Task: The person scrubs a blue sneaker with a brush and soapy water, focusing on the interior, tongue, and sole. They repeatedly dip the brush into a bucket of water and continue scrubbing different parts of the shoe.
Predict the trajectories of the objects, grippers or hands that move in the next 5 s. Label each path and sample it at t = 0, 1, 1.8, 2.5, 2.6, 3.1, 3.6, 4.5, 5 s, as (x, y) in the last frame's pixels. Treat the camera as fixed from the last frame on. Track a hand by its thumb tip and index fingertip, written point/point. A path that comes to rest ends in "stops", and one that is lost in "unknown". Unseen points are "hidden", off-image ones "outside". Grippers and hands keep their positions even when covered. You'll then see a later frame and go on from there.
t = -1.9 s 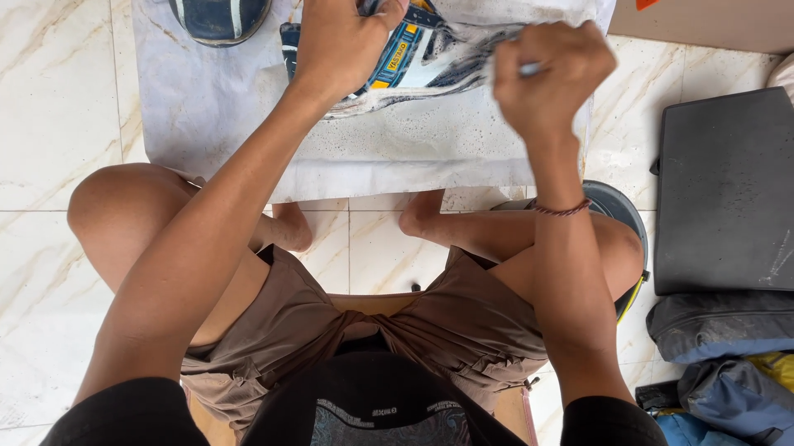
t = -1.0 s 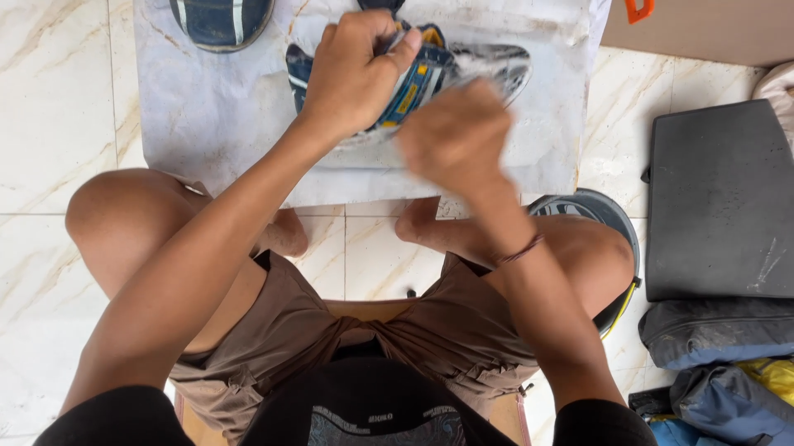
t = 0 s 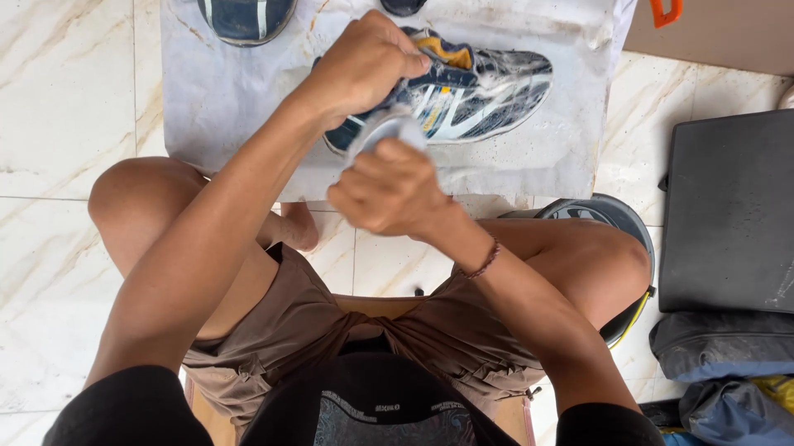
soapy blue sneaker: (434, 92) (444, 100) (440, 108) (443, 114) (443, 115) (440, 119) stops
gray scrub brush with white bristles: (388, 134) (438, 102) (532, 83) (523, 97) (520, 96) (504, 97) (527, 91) (502, 98) (507, 94)
left hand: (432, 61)/(378, 70) (426, 78)/(396, 83) (435, 98)/(408, 128) (430, 100)/(391, 125) (433, 98)/(388, 125) (441, 91)/(384, 113) (421, 132)/(385, 110) (418, 129)/(375, 112) (414, 134)/(372, 144)
right hand: (342, 170)/(353, 193) (426, 119)/(438, 154) (534, 81)/(546, 96) (502, 62)/(522, 87) (504, 59)/(522, 85) (497, 43)/(517, 89) (517, 40)/(525, 82) (496, 45)/(526, 98) (498, 52)/(506, 91)

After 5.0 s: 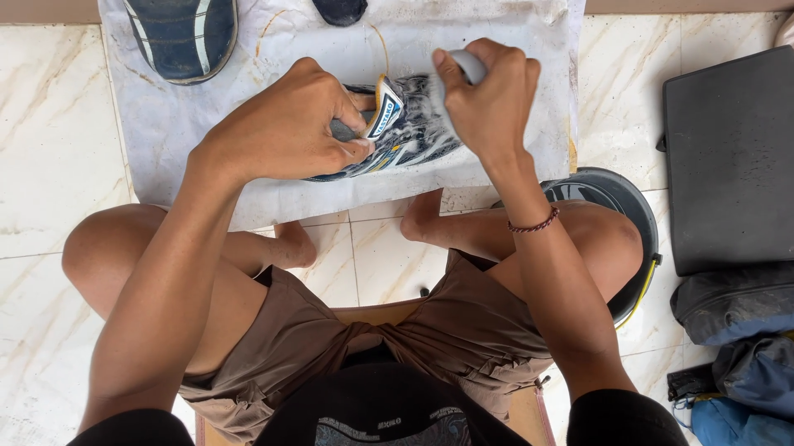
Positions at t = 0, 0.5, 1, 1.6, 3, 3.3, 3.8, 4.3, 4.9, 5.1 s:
soapy blue sneaker: (391, 129) (378, 135) (371, 136) (383, 130) (382, 131) (379, 129) stops
gray scrub brush with white bristles: (457, 89) (425, 104) (412, 109) (431, 90) (428, 93) (413, 92) (426, 111) (394, 115) (387, 120) (392, 116)
left hand: (362, 146)/(323, 163) (391, 106)/(330, 119) (379, 110)/(365, 118) (382, 76)/(373, 82) (371, 66)/(381, 90) (353, 37)/(397, 80) (355, 39)/(390, 98) (360, 42)/(384, 97) (374, 63)/(372, 95) (376, 64)/(381, 95)
right hand: (438, 49)/(454, 86) (416, 49)/(446, 102) (396, 66)/(406, 92) (418, 46)/(441, 86) (408, 44)/(440, 88) (393, 75)/(409, 91) (396, 99)/(424, 123) (381, 124)/(387, 149) (383, 129)/(395, 158) (382, 125)/(394, 155)

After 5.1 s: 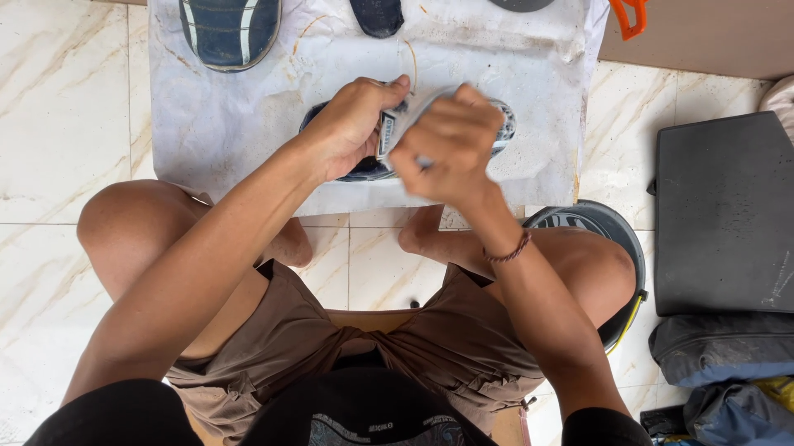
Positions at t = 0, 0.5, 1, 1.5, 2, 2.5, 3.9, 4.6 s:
gray scrub brush with white bristles: (424, 126) (397, 144) (405, 134) (437, 117) (442, 110) (457, 106) (441, 116) (459, 106)
left hand: (410, 78)/(412, 106) (413, 82)/(391, 110) (409, 79)/(397, 106) (411, 80)/(411, 104) (413, 76)/(408, 95) (411, 75)/(399, 94) (411, 83)/(410, 103) (412, 89)/(416, 113)
right hand: (414, 134)/(421, 163) (388, 170)/(400, 207) (404, 152)/(407, 184) (435, 122)/(439, 152) (445, 105)/(457, 138) (461, 95)/(475, 128) (446, 106)/(445, 144) (459, 88)/(458, 126)

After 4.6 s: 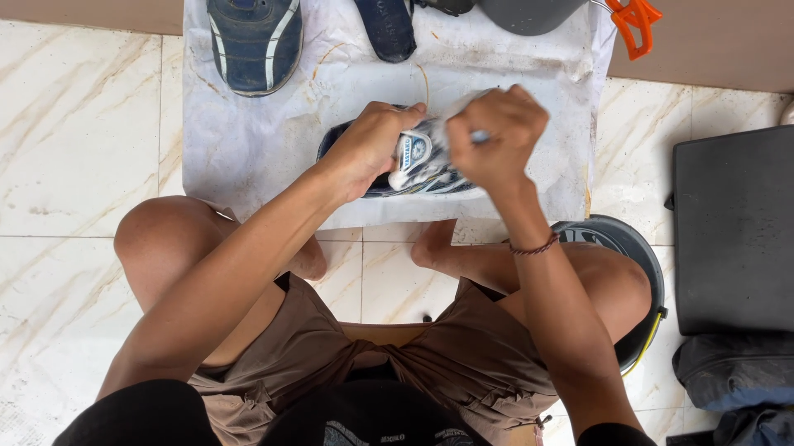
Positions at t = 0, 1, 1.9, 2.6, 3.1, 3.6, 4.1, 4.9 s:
soapy blue sneaker: (416, 156) (427, 136) (418, 150) (434, 155) (411, 149) (417, 114) (386, 110) (385, 173)
gray scrub brush with white bristles: (469, 124) (599, 107) (456, 141) (532, 127) (521, 128) (534, 122) (533, 133) outside
left hand: (424, 109)/(428, 131) (407, 130)/(377, 131) (389, 127)/(370, 105) (391, 143)/(441, 76) (407, 226)/(455, 187) (425, 180)/(382, 50) (316, 23)/(343, 4) (346, 72)/(379, 74)
right hand: (468, 107)/(468, 143) (649, 74)/(660, 126) (444, 140)/(458, 170) (549, 58)/(579, 125) (528, 71)/(551, 133) (556, 73)/(545, 123) (551, 77)/(542, 126) outside

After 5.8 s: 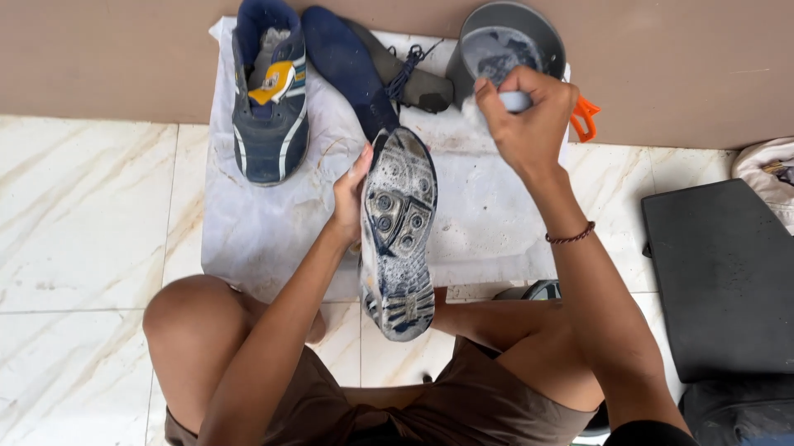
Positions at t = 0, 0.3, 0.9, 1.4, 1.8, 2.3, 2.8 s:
soapy blue sneaker: (399, 233) (407, 231) (401, 236) (400, 245) (401, 251) (405, 243) (402, 242)
gray scrub brush with white bristles: (499, 107) (398, 230) (434, 172) (435, 178) (441, 171) (397, 243) (386, 275)
left hand: (369, 149)/(396, 144) (371, 147)/(404, 154) (401, 181)/(407, 164) (396, 159)/(417, 161) (424, 208)/(416, 164) (415, 198)/(416, 165) (387, 178)/(406, 155)
right hand: (482, 78)/(507, 116) (390, 226)/(404, 256) (422, 173)/(437, 205) (421, 179)/(437, 216) (434, 169)/(450, 204) (376, 269)/(396, 299) (372, 301)/(387, 327)

